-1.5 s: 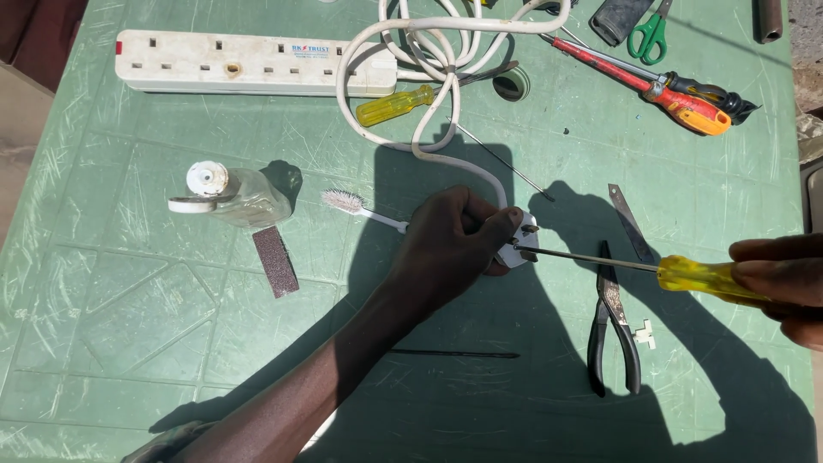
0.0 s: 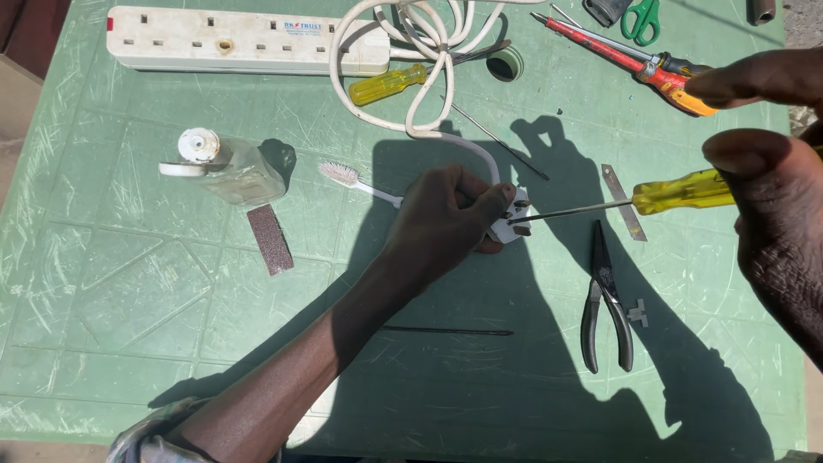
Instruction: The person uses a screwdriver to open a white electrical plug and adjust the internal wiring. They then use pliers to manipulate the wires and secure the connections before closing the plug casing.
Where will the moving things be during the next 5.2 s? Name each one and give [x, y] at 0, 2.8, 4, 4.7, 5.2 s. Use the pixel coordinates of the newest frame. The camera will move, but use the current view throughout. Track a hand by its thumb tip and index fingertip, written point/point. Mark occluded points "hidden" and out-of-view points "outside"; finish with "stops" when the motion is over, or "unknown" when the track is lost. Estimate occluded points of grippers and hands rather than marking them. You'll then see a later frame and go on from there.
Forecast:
long yellow-handled screwdriver: [656, 198] [656, 265] [632, 162] [658, 135] [634, 250]
white three-pin plug with cord: [511, 215] [513, 215] [514, 158] [512, 149] [527, 156]
left hand: [515, 188]/[494, 213] [516, 187]/[496, 214] [512, 130]/[510, 149] [516, 117]/[490, 154] [531, 131]/[493, 158]
right hand: [733, 148]/[697, 114] [740, 319]/[673, 258] [687, 174]/[672, 150] [682, 161]/[701, 118] [636, 263]/[651, 234]

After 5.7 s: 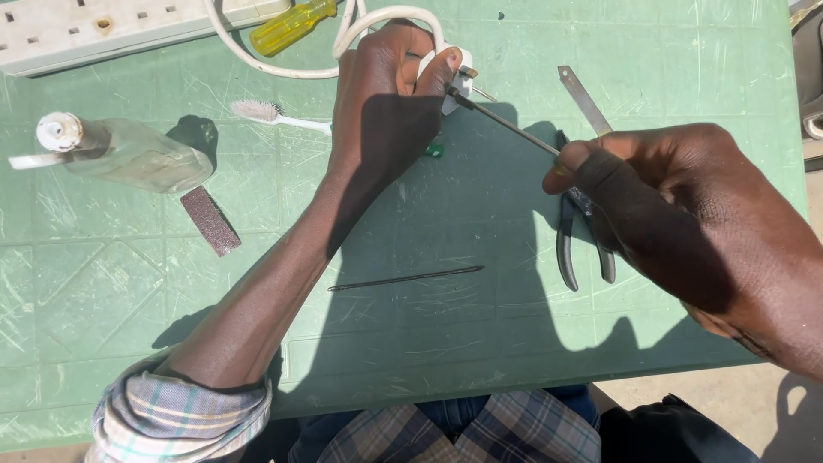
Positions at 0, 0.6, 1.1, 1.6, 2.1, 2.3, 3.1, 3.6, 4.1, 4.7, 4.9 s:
long yellow-handled screwdriver: [566, 161] [593, 50] [479, 16] outside outside outside outside outside outside [455, 2] [455, 2]
white three-pin plug with cord: [450, 80] [418, 5] [419, 7] [449, 13] outside outside [440, 40] outside [455, 32] outside outside
white power strip: [129, 26] [129, 26] [129, 26] [129, 26] [129, 26] [129, 26] [129, 26] [129, 26] [129, 26] [129, 26] outside
left hand: [455, 50]/[416, 85] [432, 33]/[447, 40] [436, 47]/[453, 23] [462, 57]/[466, 28] [465, 42]/[466, 13] [450, 30]/outside [411, 34]/[408, 42] [432, 62]/[436, 80] [507, 170]/[515, 164] outside [97, 92]/outside
right hand: [568, 163]/[547, 185] [600, 91]/[625, 76] [503, 66]/[516, 49] [465, 75]/[471, 22] [464, 67]/[473, 48] [466, 57]/[475, 39] [466, 112]/[471, 44] [500, 77]/[496, 12] [493, 88]/[485, 41] outside [344, 18]/outside

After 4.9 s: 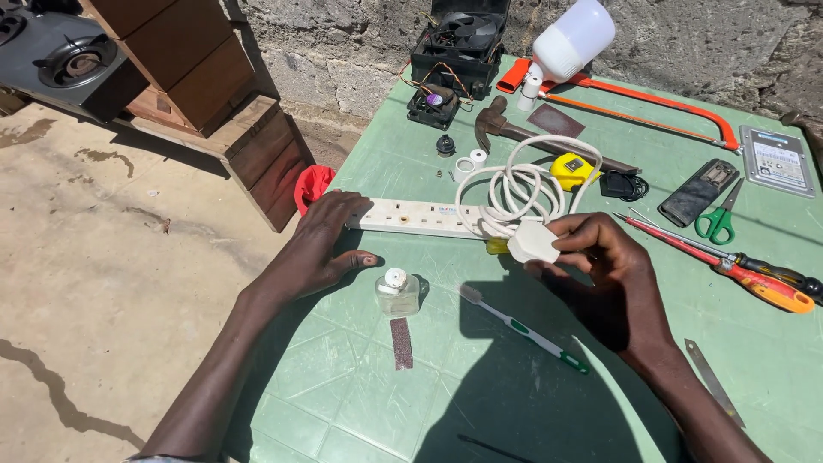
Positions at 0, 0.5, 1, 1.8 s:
white three-pin plug with cord: [532, 243] [475, 249] [475, 241] [475, 241]
white power strip: [424, 219] [414, 208] [411, 197] [423, 212]
yellow-handled flat screwdriver: [499, 244] [555, 244] [499, 229] [521, 249]
left hand: [373, 258]/[370, 207] [367, 213]/[358, 179] [360, 198]/[344, 170] [418, 187]/[420, 186]
right hand: [538, 275]/[567, 258] [480, 271]/[496, 260] [479, 264]/[496, 250] [513, 232]/[524, 231]

